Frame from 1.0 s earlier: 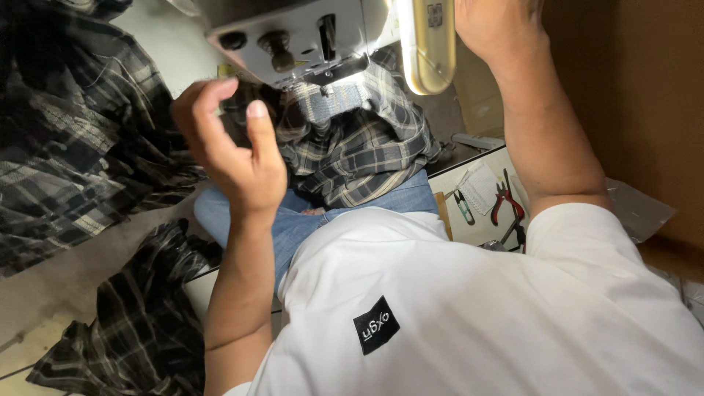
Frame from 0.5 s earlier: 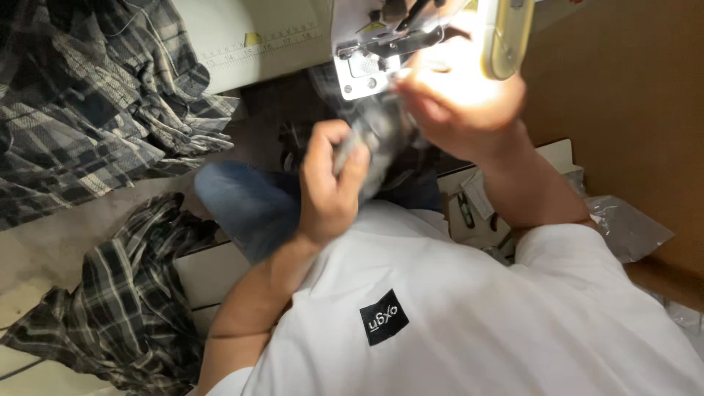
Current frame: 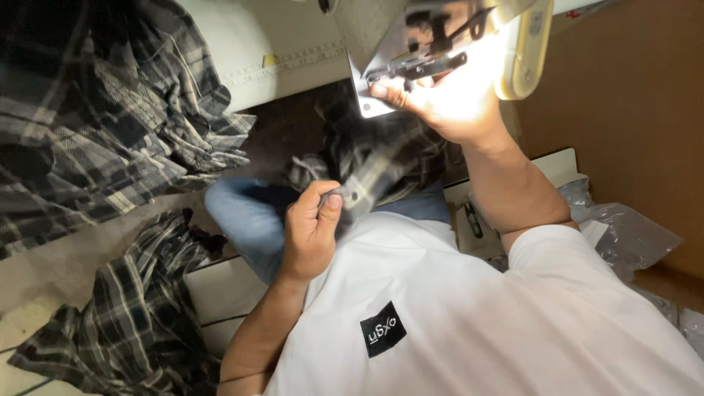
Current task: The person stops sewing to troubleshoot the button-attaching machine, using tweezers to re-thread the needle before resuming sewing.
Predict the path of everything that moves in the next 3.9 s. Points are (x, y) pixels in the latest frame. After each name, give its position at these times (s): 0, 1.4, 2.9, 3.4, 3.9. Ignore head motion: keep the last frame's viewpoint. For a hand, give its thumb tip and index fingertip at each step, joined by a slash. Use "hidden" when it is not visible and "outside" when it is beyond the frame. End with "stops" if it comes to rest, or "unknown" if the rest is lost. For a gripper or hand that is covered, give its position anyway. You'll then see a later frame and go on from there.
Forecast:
black and grey plaid shirt: (376, 160) (347, 128) (396, 143) (369, 166) (377, 161)
left hand: (335, 203)/(342, 200) (236, 94)/(249, 99) (350, 80)/(342, 86) (347, 204)/(351, 207) (314, 184)/(323, 175)
right hand: (378, 92)/(394, 68) (406, 55)/(402, 54) unknown

